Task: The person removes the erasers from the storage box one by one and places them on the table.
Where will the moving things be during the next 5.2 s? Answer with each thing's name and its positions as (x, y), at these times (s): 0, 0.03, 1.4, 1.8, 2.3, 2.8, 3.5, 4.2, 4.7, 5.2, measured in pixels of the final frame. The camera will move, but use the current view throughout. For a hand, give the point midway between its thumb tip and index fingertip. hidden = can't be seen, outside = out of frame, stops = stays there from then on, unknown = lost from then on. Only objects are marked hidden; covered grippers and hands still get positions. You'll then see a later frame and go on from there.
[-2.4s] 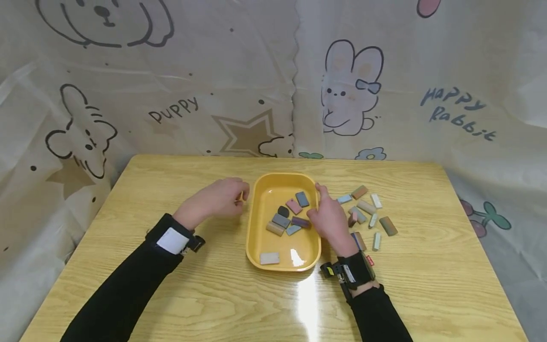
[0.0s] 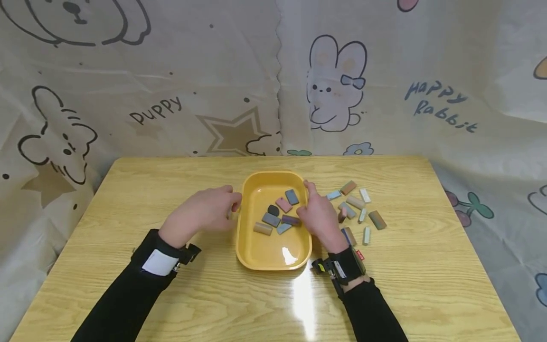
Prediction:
long dark purple eraser: (291, 220) (291, 220) hidden hidden (282, 209) (231, 200) (228, 207) stops
wide slate blue eraser: (291, 197) (291, 197) (291, 197) (291, 197) (291, 197) (291, 197) (291, 197) (296, 202) (282, 193) (207, 205)
left hand: (228, 217) (225, 216) (285, 214) (287, 218) (277, 212) (231, 201) (243, 184) (290, 199) (278, 195) (210, 204)

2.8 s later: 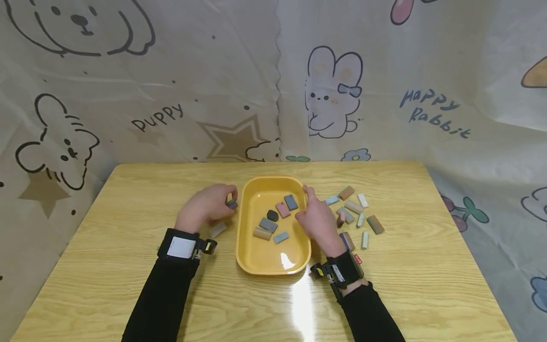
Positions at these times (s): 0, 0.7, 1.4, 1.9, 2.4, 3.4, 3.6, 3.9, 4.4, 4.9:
wide slate blue eraser: (291, 202) (291, 202) (295, 206) (282, 198) (208, 209) (201, 227) stops
wide pink eraser: (283, 210) (283, 210) (283, 210) (283, 210) (283, 210) (283, 210) (283, 210) (261, 215) (224, 223) (184, 232)
left hand: (230, 205) (243, 189) (289, 204) (278, 199) (210, 209) (268, 194) (282, 202) (286, 210) (262, 200) (188, 229)

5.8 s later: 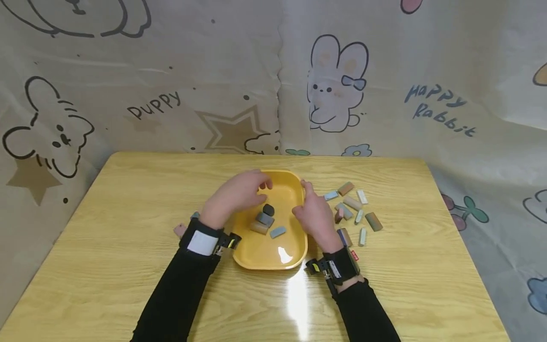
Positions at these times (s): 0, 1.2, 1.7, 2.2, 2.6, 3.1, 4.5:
rounded black eraser: (268, 210) (215, 215) (204, 238) stops
gray rectangular eraser: (265, 219) (265, 219) (265, 219) hidden hidden hidden (237, 200)
left hand: (261, 194) (219, 217) (217, 215) (268, 210) (271, 224) (268, 224) (235, 205)

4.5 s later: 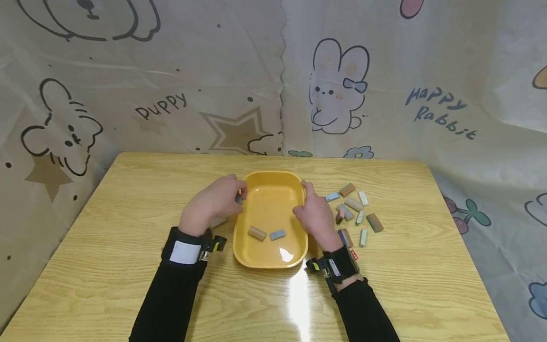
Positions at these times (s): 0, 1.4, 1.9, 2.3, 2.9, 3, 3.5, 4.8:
gray rectangular eraser: (239, 199) (195, 205) stops
small light blue eraser: (278, 235) (278, 235) (258, 223) (242, 213) (204, 247) stops
left hand: (237, 203) (268, 208) (273, 230) (241, 216) (203, 241) (206, 235) (257, 212) unknown

